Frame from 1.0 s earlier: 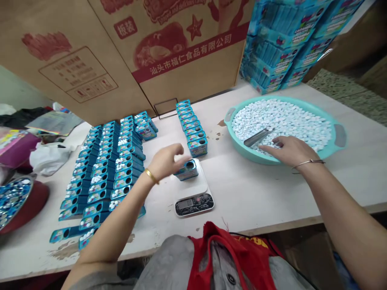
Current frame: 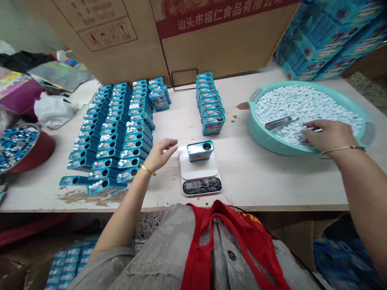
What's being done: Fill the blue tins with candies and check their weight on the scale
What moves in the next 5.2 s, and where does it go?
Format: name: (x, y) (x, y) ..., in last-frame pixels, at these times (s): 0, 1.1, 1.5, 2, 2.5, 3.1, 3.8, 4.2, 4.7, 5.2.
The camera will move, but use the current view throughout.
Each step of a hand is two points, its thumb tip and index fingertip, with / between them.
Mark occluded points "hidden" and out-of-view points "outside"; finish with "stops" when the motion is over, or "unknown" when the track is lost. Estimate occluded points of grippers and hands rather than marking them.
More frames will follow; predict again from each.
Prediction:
blue candy tin: (200, 151) (197, 150) (194, 151) (200, 152) (200, 152) (200, 152) (199, 151) (199, 150) (199, 150) (217, 134)
handful of white candies: hidden (218, 158) (229, 165) (231, 180) (234, 197) (225, 177) (232, 180) (232, 180) (235, 183) (234, 177)
left hand: (178, 147)/(179, 143) (195, 156)/(201, 149) (198, 155)/(191, 145) (233, 194)/(235, 191) (232, 196)/(231, 197) (203, 144)/(209, 138) (204, 156)/(201, 142) (189, 140)/(186, 132) (184, 143)/(183, 139) (215, 140)/(216, 128)

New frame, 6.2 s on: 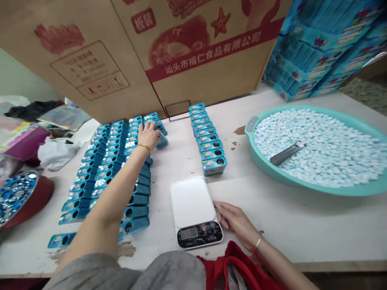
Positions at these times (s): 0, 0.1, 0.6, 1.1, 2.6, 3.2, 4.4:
blue candy tin: (160, 138) (161, 143) (183, 197) (178, 198) (180, 207) (179, 216) (169, 209)
handful of white candies: hidden hidden (223, 223) (229, 245) (201, 221) (202, 221) (216, 232)
left hand: (159, 137)/(160, 137) (161, 144)/(161, 145) (185, 202)/(181, 196) (158, 236)/(162, 232) (181, 221)/(194, 219) (177, 227)/(188, 222) (179, 222)/(166, 210)
right hand: (216, 204)/(211, 207) (210, 203)/(205, 205) (214, 214)/(214, 215) (220, 238)/(216, 234) (197, 205)/(195, 209) (195, 205)/(194, 210) (211, 217)/(203, 216)

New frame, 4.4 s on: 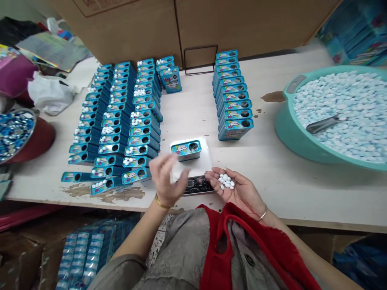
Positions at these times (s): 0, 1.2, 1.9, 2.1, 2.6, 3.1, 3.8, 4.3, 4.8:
blue candy tin: (186, 151) (186, 151) (186, 151) (186, 151) (190, 149) (207, 153) (191, 149) (190, 152) (190, 152)
handful of white candies: (226, 182) (228, 180) (252, 186) (253, 186) (253, 186) (234, 175) (234, 172) (237, 180) (240, 184)
left hand: (193, 169)/(184, 153) (197, 147)/(200, 147) (167, 140)/(168, 140) (171, 140)/(172, 140) (193, 159)/(185, 137) (206, 160)/(205, 146) (196, 156)/(188, 143) (185, 150)/(179, 136) (176, 146)/(178, 141)
right hand: (222, 171)/(215, 168) (223, 170)/(218, 167) (246, 175)/(242, 172) (248, 174)/(242, 173) (247, 175)/(241, 173) (227, 159)/(222, 162) (229, 161)/(224, 160) (233, 172)/(228, 169) (236, 177)/(231, 172)

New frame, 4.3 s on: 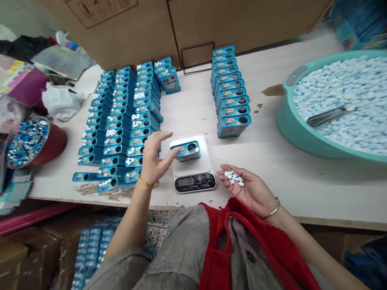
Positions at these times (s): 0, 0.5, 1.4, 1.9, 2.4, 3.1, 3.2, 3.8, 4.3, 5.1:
blue candy tin: (186, 151) (186, 151) (186, 151) (186, 151) (186, 151) (186, 151) (186, 151) (188, 150) (235, 132) (236, 135)
handful of white candies: (234, 178) (238, 181) (228, 185) (237, 180) (257, 180) (255, 180) (255, 179) (254, 179) (256, 178) (255, 175)
left hand: (180, 150)/(174, 137) (171, 146)/(172, 142) (220, 182)/(220, 182) (186, 147)/(185, 144) (183, 150)/(181, 138) (177, 148)/(174, 136) (176, 148)/(173, 137) (194, 156)/(192, 138) (237, 129)/(238, 112) (169, 80)/(171, 81)
right hand: (230, 170)/(224, 167) (234, 174)/(228, 169) (223, 175)/(218, 169) (235, 171)/(227, 164) (256, 174)/(250, 166) (255, 173)/(248, 166) (255, 173)/(247, 166) (252, 171)/(246, 165) (254, 168)/(243, 165) (253, 168)/(245, 164)

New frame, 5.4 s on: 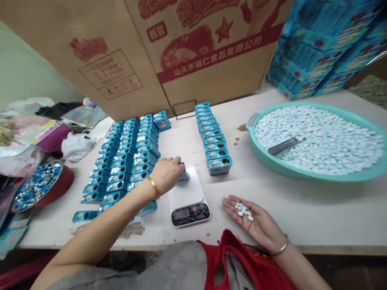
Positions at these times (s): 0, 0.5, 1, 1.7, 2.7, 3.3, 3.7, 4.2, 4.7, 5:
blue candy tin: (182, 174) (182, 188) (182, 188) (186, 185) (182, 193) (183, 194) (180, 184) stops
handful of white candies: (244, 211) (235, 239) (231, 250) (210, 204) (205, 200) (205, 199) (217, 204) (224, 220) (230, 225) (227, 223)
left hand: (181, 172)/(179, 173) (226, 236)/(227, 227) (227, 247)/(228, 246) (189, 191)/(185, 179) (186, 203)/(192, 199) (181, 201)/(186, 192) (183, 190)/(174, 178) (217, 227)/(220, 220) (224, 232)/(225, 234) (220, 230)/(223, 230)
right hand: (238, 203)/(231, 198) (227, 220)/(222, 221) (218, 230)/(217, 229) (208, 192)/(202, 190) (201, 189)/(199, 186) (202, 190)/(200, 185) (215, 196)/(211, 191) (219, 210)/(213, 204) (225, 214)/(219, 209) (222, 213)/(216, 207)

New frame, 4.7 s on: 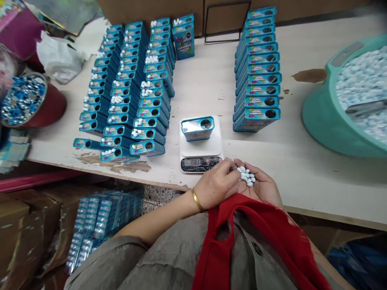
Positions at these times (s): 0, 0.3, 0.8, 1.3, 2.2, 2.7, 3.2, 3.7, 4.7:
blue candy tin: (198, 128) (198, 128) (206, 137) (204, 136) (198, 126) (198, 126) (198, 126) (198, 126) (257, 128)
handful of white candies: (246, 176) (244, 174) (225, 155) (228, 149) (240, 172) (241, 172) (236, 164) (262, 171) (262, 164)
left hand: (239, 181)/(238, 182) (238, 178)/(238, 179) (204, 140)/(205, 126) (199, 140)/(205, 129) (234, 174)/(237, 170) (233, 172)/(235, 172) (207, 119)/(208, 118) (183, 109)/(184, 113) (254, 137)/(261, 120)
right hand: (243, 166)/(238, 160) (241, 164)/(235, 158) (224, 144)/(221, 138) (227, 138)/(226, 132) (234, 161)/(230, 154) (237, 161)/(234, 154) (236, 154)/(231, 148) (262, 163)/(259, 155) (260, 157)/(257, 152)

